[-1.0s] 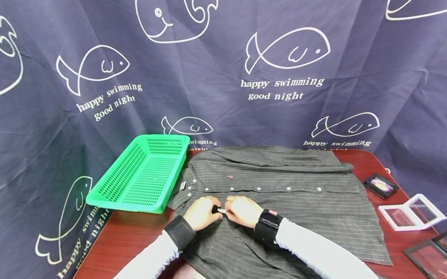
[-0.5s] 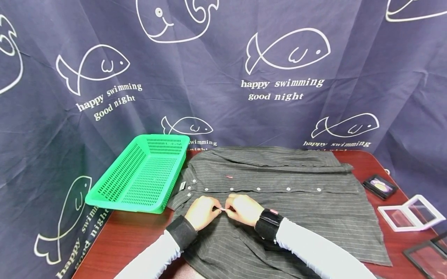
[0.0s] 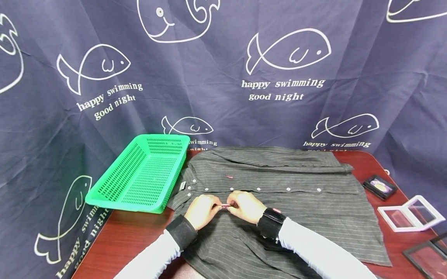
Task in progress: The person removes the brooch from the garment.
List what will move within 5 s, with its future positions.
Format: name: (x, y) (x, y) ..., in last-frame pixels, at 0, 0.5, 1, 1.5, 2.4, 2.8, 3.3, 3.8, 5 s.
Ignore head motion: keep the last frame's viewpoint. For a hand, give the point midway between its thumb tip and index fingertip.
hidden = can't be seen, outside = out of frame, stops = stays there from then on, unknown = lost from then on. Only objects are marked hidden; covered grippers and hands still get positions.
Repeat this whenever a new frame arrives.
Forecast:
round red and white picture brooch: (225, 206) (225, 206) (225, 204) (225, 205) (225, 208) (225, 210) (227, 210) (234, 201) (253, 176)
right hand: (233, 208) (234, 209) (234, 206) (235, 207) (235, 208) (236, 210) (238, 210) (245, 202) (262, 178)

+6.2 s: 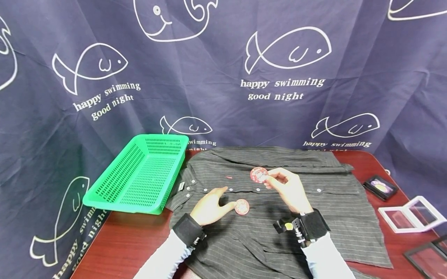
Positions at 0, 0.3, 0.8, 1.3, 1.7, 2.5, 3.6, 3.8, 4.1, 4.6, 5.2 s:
round red and white picture brooch: (259, 175) (258, 176) (255, 179) (251, 182) (250, 185) stops
left hand: (235, 196) (241, 188) (249, 183) stops
right hand: (270, 178) (269, 178) (266, 181) (262, 184) (261, 187) (261, 185) (256, 186) stops

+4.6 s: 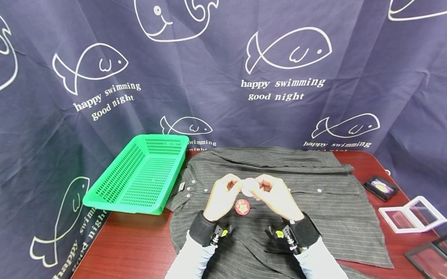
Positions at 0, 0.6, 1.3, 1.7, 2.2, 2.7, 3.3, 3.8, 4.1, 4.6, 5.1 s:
right hand: (255, 190) (255, 190) (255, 190) (255, 189) (255, 189) (256, 189) (264, 183) (268, 187) (264, 189) (264, 195) (266, 196)

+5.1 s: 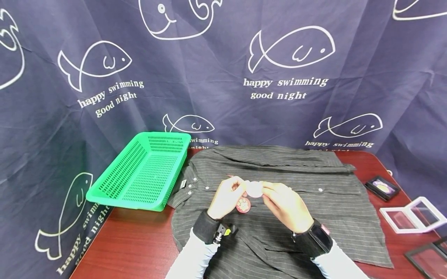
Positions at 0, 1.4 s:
round red and white picture brooch: (255, 189) (299, 183)
left hand: (252, 187) (232, 189)
right hand: (267, 194) (312, 187)

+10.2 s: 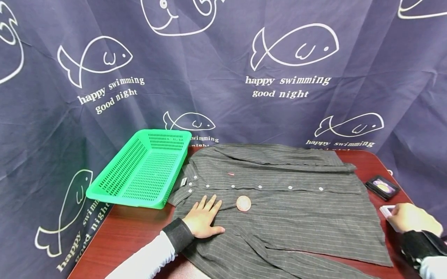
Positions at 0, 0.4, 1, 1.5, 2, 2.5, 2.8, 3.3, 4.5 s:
right hand: (399, 219) (398, 217) (398, 211) (361, 189) (301, 182) (265, 194) (259, 196) (255, 201) (255, 203)

